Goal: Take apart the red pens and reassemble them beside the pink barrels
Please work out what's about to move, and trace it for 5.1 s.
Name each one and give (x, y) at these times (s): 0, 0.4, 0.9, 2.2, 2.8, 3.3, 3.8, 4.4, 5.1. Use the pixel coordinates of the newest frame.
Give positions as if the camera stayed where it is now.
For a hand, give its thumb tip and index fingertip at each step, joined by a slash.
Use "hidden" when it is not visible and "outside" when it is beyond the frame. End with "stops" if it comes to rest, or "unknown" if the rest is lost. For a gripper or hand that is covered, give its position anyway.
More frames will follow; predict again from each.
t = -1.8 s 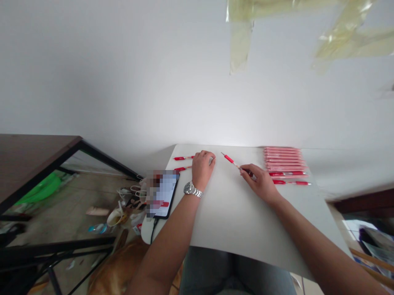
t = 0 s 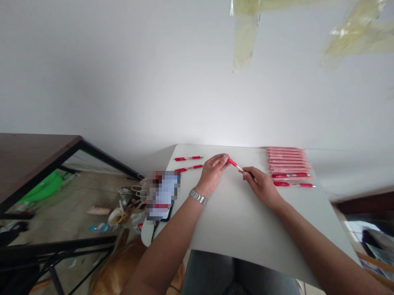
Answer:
red retractable pen: (240, 170) (241, 168) (242, 169) (241, 167) (241, 167) (242, 169) (242, 169) (249, 165) (253, 163)
left hand: (227, 159)/(227, 156) (226, 157)/(227, 155) (229, 159)/(229, 157) (226, 156)/(225, 154) (225, 156)/(225, 155) (228, 158)/(227, 157) (228, 157)/(228, 156) (233, 164)/(232, 160) (234, 164)/(234, 161)
right hand: (245, 174)/(240, 174) (247, 172)/(244, 169) (247, 172)/(243, 174) (244, 173)/(246, 169) (244, 173)/(247, 169) (246, 173)/(243, 177) (247, 171)/(244, 180) (257, 165)/(257, 168) (260, 163)/(265, 157)

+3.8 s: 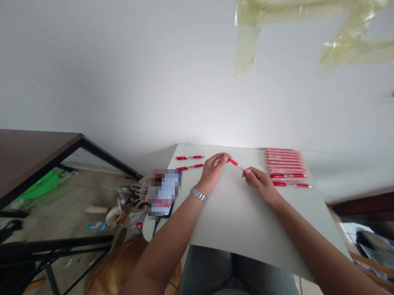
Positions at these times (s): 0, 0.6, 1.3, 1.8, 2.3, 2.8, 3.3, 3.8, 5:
red retractable pen: (241, 168) (249, 165) (253, 163) (259, 157) (297, 155) (289, 184) (290, 185) (290, 183) (292, 181)
left hand: (228, 157)/(228, 156) (233, 163)/(232, 160) (234, 163)/(233, 161) (234, 164)/(236, 163) (236, 164)/(239, 166) (236, 165)/(240, 167) (237, 165)/(240, 167) (237, 165)/(240, 168) (235, 164)/(237, 166)
right hand: (246, 171)/(243, 179) (256, 165)/(255, 168) (259, 163)/(264, 157) (268, 155)/(263, 155) (298, 161)/(290, 153) (288, 193)/(282, 188) (293, 191)/(289, 180) (294, 188)/(290, 177) (256, 175)/(255, 175)

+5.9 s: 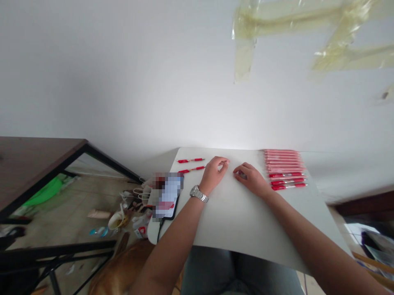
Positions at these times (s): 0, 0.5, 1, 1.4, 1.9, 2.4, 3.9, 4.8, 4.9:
red retractable pen: (192, 170) (194, 169) (195, 164) (221, 160) (236, 166) (237, 165) (241, 166) stops
left hand: (228, 163)/(231, 162) (196, 169)/(198, 164) (199, 164)/(201, 163) (222, 157)/(218, 156) (235, 164)/(232, 164) (227, 157)/(230, 154) stops
right hand: (236, 175)/(234, 174) (236, 175)/(234, 174) (236, 174)/(234, 175) (238, 170)/(235, 172) (238, 171)/(236, 167) (241, 168)/(238, 170) (243, 167)/(239, 171) (243, 167)/(239, 169) (241, 168)/(240, 168)

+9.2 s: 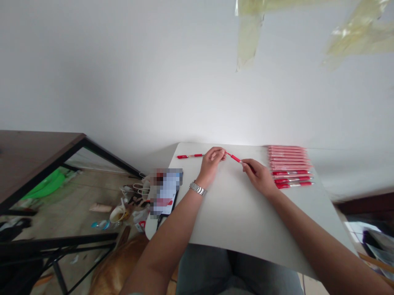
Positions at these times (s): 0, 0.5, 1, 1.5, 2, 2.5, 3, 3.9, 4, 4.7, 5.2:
red ink refill: (227, 153) (211, 153) (211, 156) (213, 158) (216, 161) (218, 164) stops
red rubber pen grip: hidden hidden hidden hidden (232, 156) (213, 152) (212, 155) hidden hidden hidden hidden
left hand: (224, 151)/(225, 152) (203, 145)/(204, 148) (213, 154)/(213, 153) (215, 151)/(217, 151) (231, 158)/(230, 156) (216, 154)/(214, 154) (218, 155)/(217, 156) (234, 160)/(236, 159) (234, 159)/(235, 162) (227, 153)/(228, 154) (224, 151)/(226, 152)

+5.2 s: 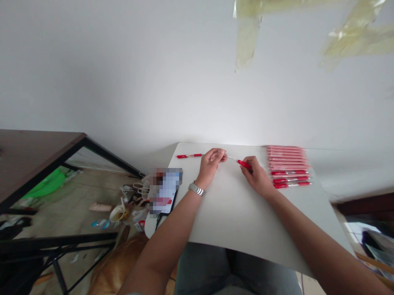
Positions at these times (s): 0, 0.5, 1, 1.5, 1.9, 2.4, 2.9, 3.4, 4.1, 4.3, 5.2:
red retractable pen: (238, 161) (237, 162) (241, 162) (241, 162) (241, 162) (241, 163) (241, 162) (242, 162) (244, 160) (244, 160) (250, 156)
left hand: (223, 151)/(225, 152) (224, 152)/(226, 151) (210, 146)/(212, 145) (216, 155)/(213, 153) (215, 153)/(213, 152) (232, 164)/(233, 161) (226, 158)/(228, 156) (223, 160)/(225, 158) (225, 162)/(227, 159) (227, 163)/(228, 160) (238, 170)/(240, 170)
right hand: (242, 167)/(244, 165) (241, 166)/(239, 165) (242, 166)/(245, 165) (242, 166)/(243, 164) (242, 165)/(243, 164) (241, 166)/(242, 163) (244, 163)/(243, 161) (244, 163)/(243, 161) (245, 161)/(245, 159) (245, 161)/(245, 159) (252, 158)/(252, 155)

